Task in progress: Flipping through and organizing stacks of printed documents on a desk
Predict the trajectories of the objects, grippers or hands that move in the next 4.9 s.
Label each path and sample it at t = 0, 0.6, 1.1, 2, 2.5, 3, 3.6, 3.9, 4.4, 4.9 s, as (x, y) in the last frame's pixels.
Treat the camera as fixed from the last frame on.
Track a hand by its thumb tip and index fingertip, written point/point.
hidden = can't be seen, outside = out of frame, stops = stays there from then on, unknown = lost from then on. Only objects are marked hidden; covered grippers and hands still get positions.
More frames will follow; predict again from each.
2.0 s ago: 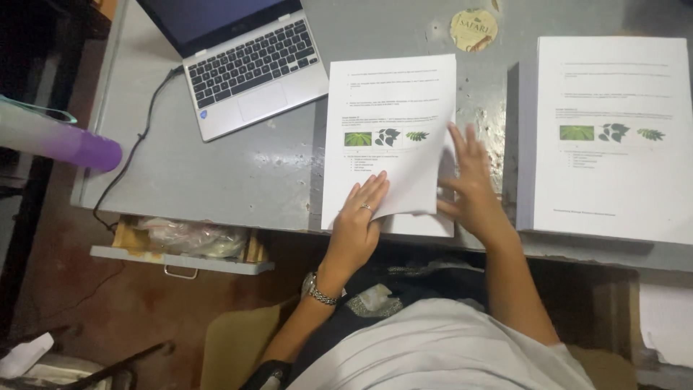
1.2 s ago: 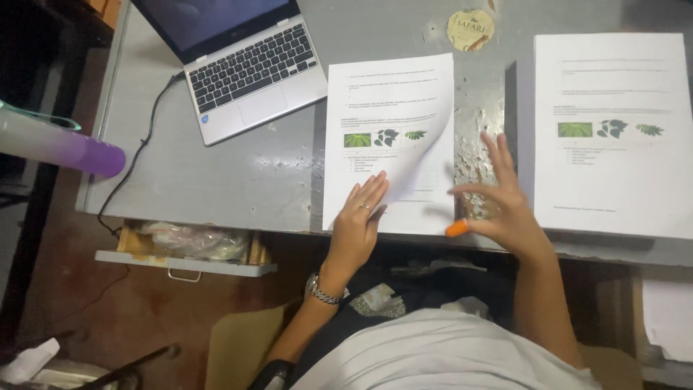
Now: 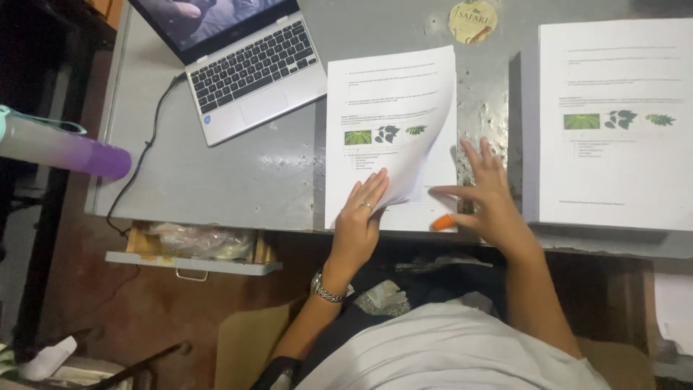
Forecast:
bundle of printed sheets: (389, 135) (391, 135) (391, 131) (391, 133) (386, 131) (375, 254) (398, 182) (394, 188) (429, 231) (626, 237)
left hand: (382, 204)/(389, 177) (396, 212)/(392, 178) (388, 206)/(393, 175) (383, 205)/(389, 175) (401, 237)/(393, 185) (304, 236)/(283, 214) (334, 210)/(318, 212) (332, 213)/(313, 215) (352, 215)/(343, 203) (457, 147)/(495, 137)
right hand: (442, 222)/(436, 196) (428, 214)/(429, 190) (439, 208)/(432, 188) (451, 194)/(468, 131) (395, 205)/(390, 214) (505, 254)/(468, 242) (452, 206)/(480, 195) (446, 209)/(476, 193) (562, 289)/(561, 267) outside

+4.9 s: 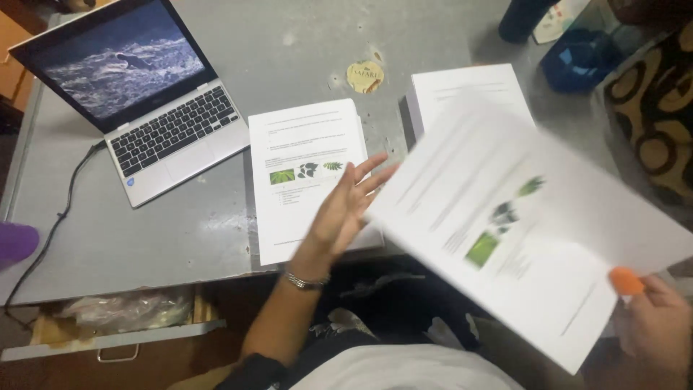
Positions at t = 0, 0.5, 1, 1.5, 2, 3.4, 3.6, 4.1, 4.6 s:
bundle of printed sheets: (511, 224) (503, 115) (486, 124) (486, 125) stops
left hand: (355, 169)/(386, 159) (429, 205)/(422, 175) (433, 208)/(434, 177) (438, 208)/(436, 176) (439, 209)/(437, 176) (437, 242)/(440, 215) (362, 235)/(366, 219) (336, 235)/(331, 214) (357, 260)/(325, 207)
right hand: (616, 275)/(613, 272) (537, 197)/(543, 197) (526, 187)/(528, 182) (523, 190)/(531, 183) (521, 190)/(525, 184) (502, 214)/(502, 206) (425, 243)/(420, 220) (378, 238)/(368, 216) (362, 243)/(353, 216)

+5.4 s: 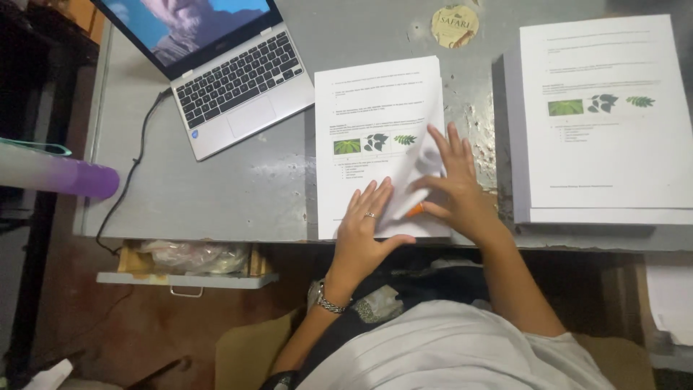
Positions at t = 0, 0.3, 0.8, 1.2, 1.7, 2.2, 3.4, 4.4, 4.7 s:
bundle of printed sheets: (378, 144) (377, 144) (377, 145) (378, 145) (377, 141) (376, 141) (377, 137) (374, 240) (388, 193)
left hand: (409, 233)/(393, 188) (391, 216)/(391, 188) (387, 215)/(390, 187) (385, 219)/(389, 185) (391, 212)/(389, 182) (394, 214)/(390, 182) (381, 210)/(387, 178) (298, 230)/(290, 209) (304, 221)/(290, 208)
right hand: (415, 214)/(419, 193) (438, 232)/(436, 212) (443, 235)/(437, 209) (433, 222)/(434, 196) (426, 219)/(431, 191) (417, 212)/(424, 185) (416, 201)/(431, 151) (489, 243)/(458, 216) (475, 223)/(499, 194)

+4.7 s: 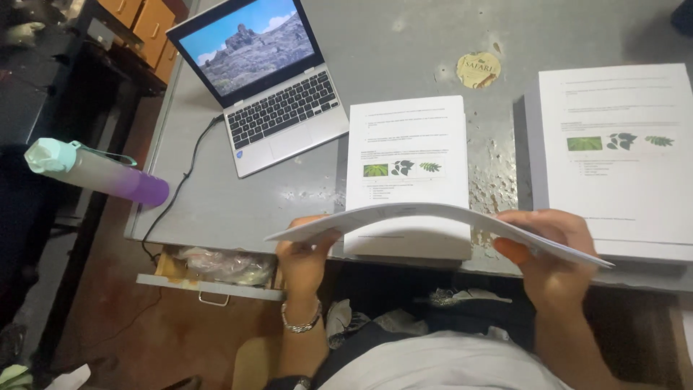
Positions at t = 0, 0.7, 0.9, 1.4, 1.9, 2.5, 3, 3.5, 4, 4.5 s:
bundle of printed sheets: (417, 213) (414, 206) (407, 217) (416, 243) (691, 188) (622, 154) (626, 156) (624, 156) (620, 163) (620, 163)
left hand: (338, 233)/(327, 220) (352, 227)/(336, 228) (339, 234)/(336, 230) (346, 235)/(331, 222) (500, 193)/(512, 171) (533, 235)/(541, 198) (535, 237)/(545, 202) (541, 243)/(551, 208) (543, 242)/(550, 207) (541, 246)/(540, 208)
right hand: (498, 242)/(522, 216) (472, 226)/(495, 214) (472, 227)/(485, 208) (540, 288)/(531, 277) outside (650, 247)/(652, 246) (656, 248)/(657, 247) (654, 247)/(664, 240) outside/(685, 264) outside

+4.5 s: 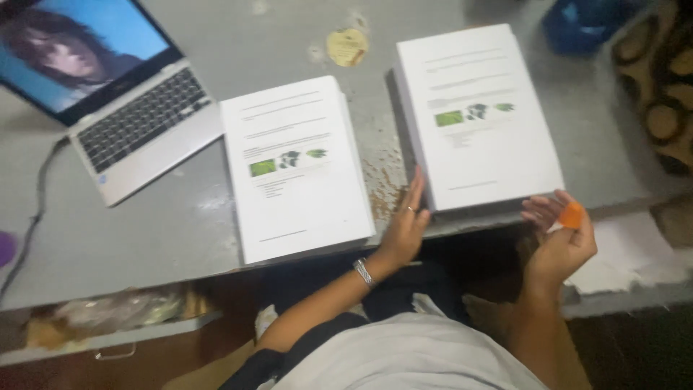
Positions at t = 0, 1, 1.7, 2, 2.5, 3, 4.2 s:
left hand: (429, 212)/(423, 176) (316, 233)/(314, 201) (334, 246)/(316, 204) (313, 236)/(316, 207) (315, 233)/(316, 208) (313, 233)/(313, 205) (331, 240)/(315, 204)
right hand: (565, 215)/(554, 195) (352, 236)/(351, 193) (348, 230)/(349, 207) (364, 245)/(360, 213) (363, 239)/(353, 216) (357, 244)/(354, 212) (340, 228)/(336, 199)

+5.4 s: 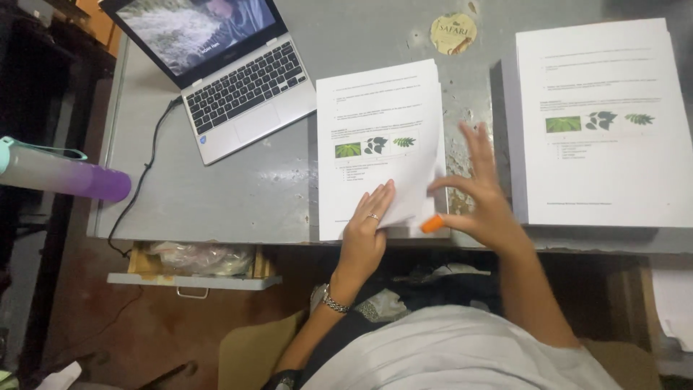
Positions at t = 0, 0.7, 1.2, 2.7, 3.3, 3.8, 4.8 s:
bundle of printed sheets: (378, 147) (376, 148) (362, 155) (380, 227) (630, 181) (612, 93) (598, 106)
left hand: (391, 218)/(395, 187) (384, 216)/(391, 186) (351, 228)/(331, 185) (300, 216)/(295, 212) (400, 149)/(432, 122) (510, 188)/(509, 154) (522, 196)/(527, 160)
right hand: (420, 229)/(427, 194) (456, 216)/(456, 156) (429, 222)/(418, 202) (502, 254)/(490, 208) outside (661, 191)/(663, 201) (649, 188)/(656, 183)

